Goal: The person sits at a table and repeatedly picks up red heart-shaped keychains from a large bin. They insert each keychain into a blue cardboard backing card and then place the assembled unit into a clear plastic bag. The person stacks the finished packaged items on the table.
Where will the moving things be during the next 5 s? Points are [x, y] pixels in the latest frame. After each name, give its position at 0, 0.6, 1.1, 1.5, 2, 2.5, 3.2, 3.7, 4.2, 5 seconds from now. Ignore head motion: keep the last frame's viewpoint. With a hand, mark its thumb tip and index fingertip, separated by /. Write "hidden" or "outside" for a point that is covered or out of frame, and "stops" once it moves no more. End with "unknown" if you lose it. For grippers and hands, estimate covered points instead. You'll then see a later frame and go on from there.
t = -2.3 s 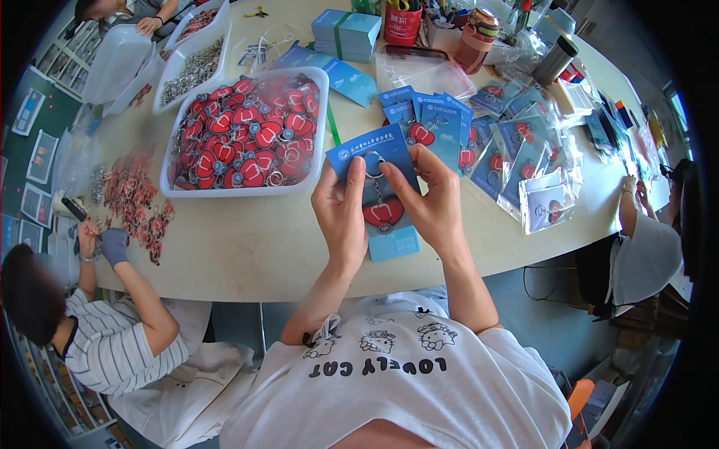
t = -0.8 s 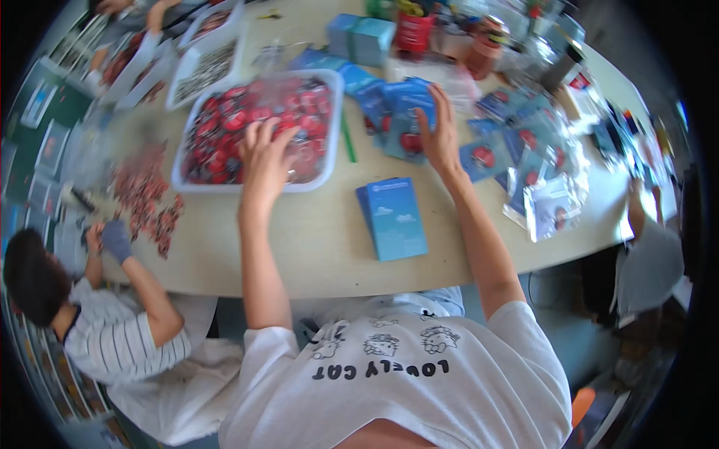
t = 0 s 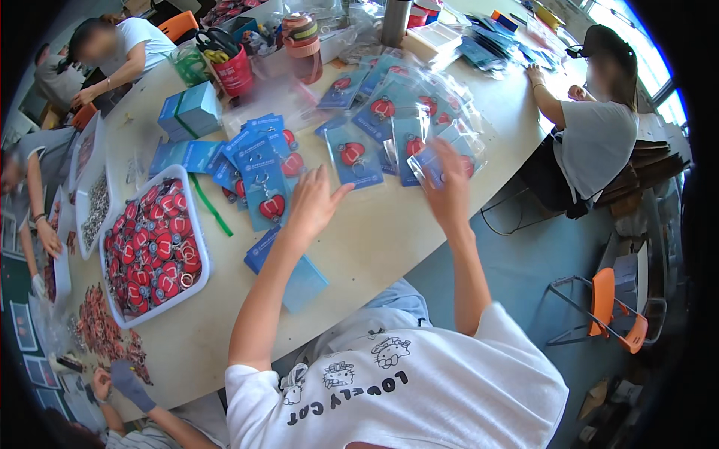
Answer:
stack of bagged keychain cards: [427, 155] [433, 149] [434, 142] [426, 142] [435, 150] [459, 153] [451, 158] [440, 153] [439, 163] [481, 151]
single bagged keychain card: [353, 154] [331, 142] [368, 120] [386, 142] hidden hidden hidden hidden hidden hidden
left hand: [348, 189]/[322, 162] [326, 143]/[319, 132] [367, 104]/[361, 98] [393, 135]/[379, 116] [419, 160]/[409, 139] [438, 167]/[414, 111] [408, 215]/[354, 177] [376, 192]/[384, 153] [408, 195]/[397, 127] [416, 187]/[431, 137]
right hand: [425, 170]/[432, 141] [409, 158]/[445, 131] [405, 149]/[450, 126] [415, 149]/[471, 133] [436, 146]/[451, 144] [439, 152]/[435, 148] [447, 153]/[439, 152] [434, 175]/[439, 146] [447, 196]/[431, 154] [459, 194]/[488, 136]

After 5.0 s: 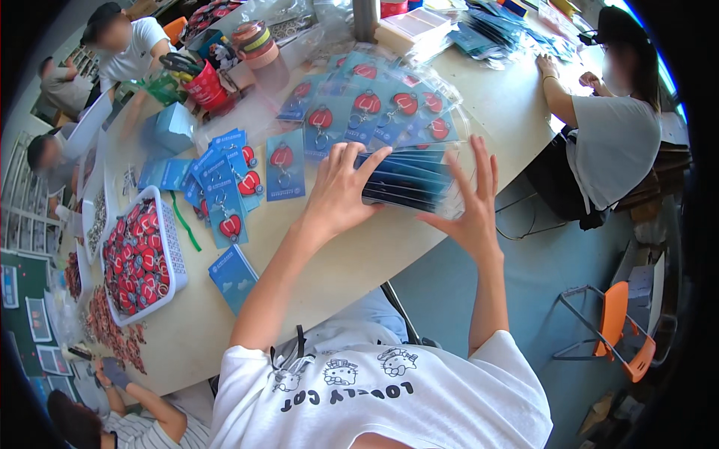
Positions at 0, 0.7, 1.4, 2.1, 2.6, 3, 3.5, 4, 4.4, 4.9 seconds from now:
stack of bagged keychain cards: [404, 182] [389, 206] [377, 217] [366, 213] [383, 212] [381, 221] [419, 224] [361, 224] [361, 209] [357, 198]
single bagged keychain card: [284, 164] [284, 164] [335, 156] [325, 130] [383, 186] hidden hidden hidden hidden hidden
left hand: [375, 205]/[388, 148] [374, 222]/[372, 174] [332, 180]/[325, 158] [333, 146]/[300, 124] [355, 191]/[370, 182] [357, 248]/[369, 187] [350, 255]/[373, 224] [339, 262]/[311, 179] [336, 238]/[319, 163] [347, 250]/[340, 196]
right hand: [426, 213]/[454, 146] [424, 212]/[419, 187] [413, 217]/[405, 196] [405, 212]/[402, 194] [422, 205]/[425, 189] [416, 219]/[420, 206] [429, 262]/[430, 235] [417, 245]/[405, 223] [401, 233]/[420, 149] [412, 247]/[390, 199]

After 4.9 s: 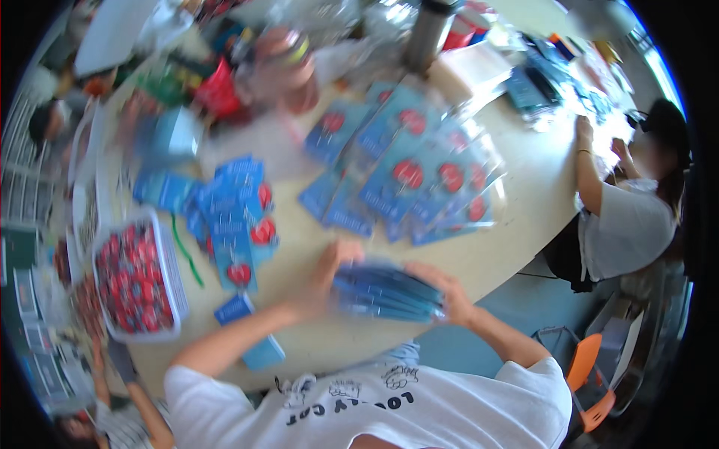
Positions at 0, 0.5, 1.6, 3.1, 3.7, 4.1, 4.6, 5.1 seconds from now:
stack of bagged keychain cards: [385, 292] [446, 245] [533, 81] [540, 75] stops
stack of bagged keychain cards: [433, 185] [433, 185] hidden [442, 184] [438, 211] [444, 177] [427, 216] [435, 221]
left hand: [359, 311]/[359, 259] [423, 224]/[451, 190] [516, 44]/[532, 37] [429, 205]/[412, 146] [428, 228]/[406, 199] [426, 212]/[419, 180] [400, 239]/[405, 212] [399, 244]/[410, 210]
right hand: [420, 313]/[409, 267] [488, 261]/[488, 213] [560, 102]/[549, 60] [444, 218]/[482, 162] [434, 243]/[470, 182] [463, 151]/[429, 122] [453, 219]/[433, 180] [478, 230]/[488, 171]

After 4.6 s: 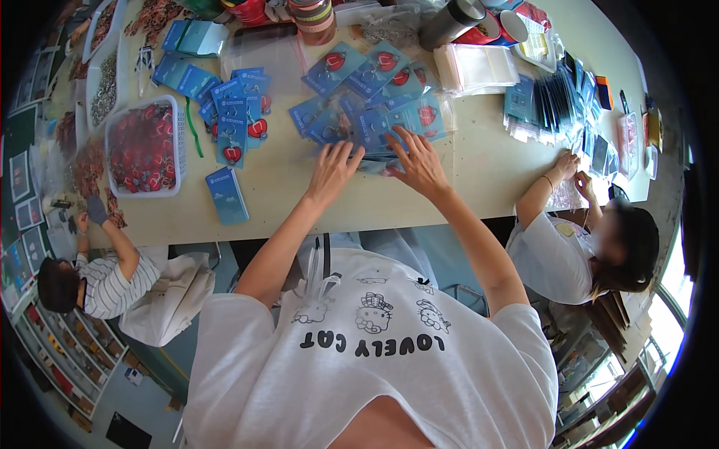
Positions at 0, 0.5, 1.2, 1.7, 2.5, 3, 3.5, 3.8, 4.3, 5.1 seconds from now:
stack of bagged keychain cards: [371, 159] [378, 165] [349, 162] [336, 164] [344, 182] [506, 140] [523, 96] [531, 94] stops
left hand: [350, 164]/[360, 148] [348, 167]/[365, 148] [333, 174]/[351, 152] [311, 191]/[278, 139] [313, 184]/[317, 162] [493, 99]/[517, 102] [508, 65]/[523, 70] [531, 64]/[543, 66] [316, 106]/[303, 91] [387, 80]/[359, 53]
right hand: [393, 167]/[388, 137] [413, 182]/[443, 146] [368, 175]/[377, 157] [371, 177]/[374, 153] [369, 202]/[368, 172] [503, 167]/[526, 160] [531, 124]/[539, 106] [529, 134]/[540, 104] [450, 149]/[471, 127] [410, 121]/[412, 131]

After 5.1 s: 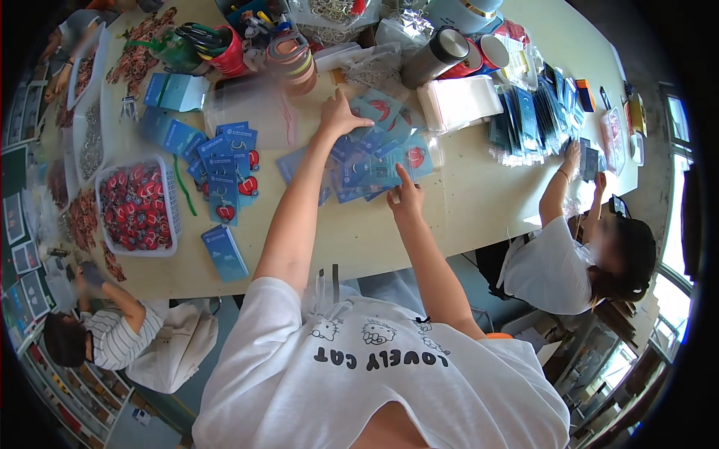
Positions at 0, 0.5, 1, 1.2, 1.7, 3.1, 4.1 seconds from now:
stack of bagged keychain cards: [376, 146] [369, 156] [359, 179] [358, 179] [386, 172] [366, 208] [363, 148]
left hand: [372, 123]/[343, 96] [372, 146]/[355, 102] [356, 174]/[347, 140] [357, 179]/[355, 141] [379, 181]/[399, 157] [363, 210]/[398, 186] [378, 156]/[422, 140]
right hand: [399, 164]/[402, 172] [389, 168]/[394, 163] [379, 189]/[395, 186] [379, 188]/[392, 184] [380, 193]/[389, 180] [403, 216]/[404, 197] [407, 175]/[410, 141]

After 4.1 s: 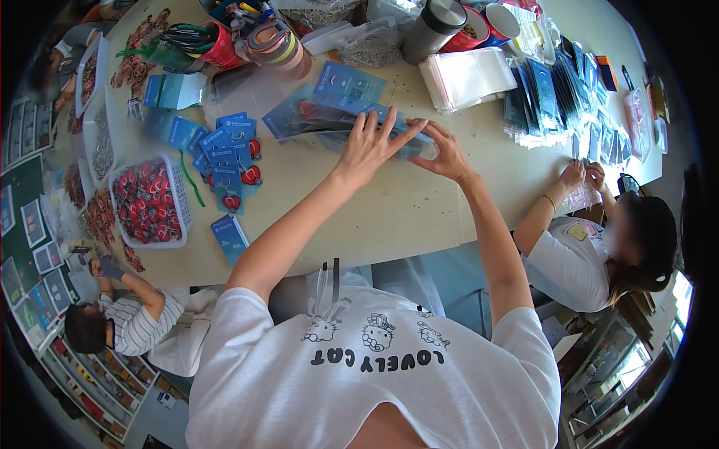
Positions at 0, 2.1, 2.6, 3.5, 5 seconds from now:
stack of bagged keychain cards: [365, 130] [372, 138] [375, 132] [358, 94] [350, 166]
left hand: [380, 138]/[424, 119] [338, 136]/[343, 99] [354, 166]/[309, 125] [377, 124]/[347, 129] [332, 177]/[335, 166]
right hand: [413, 158]/[414, 121] [404, 159]/[407, 121] [409, 157]/[407, 114] [405, 148]/[398, 89] [353, 163]/[360, 158]

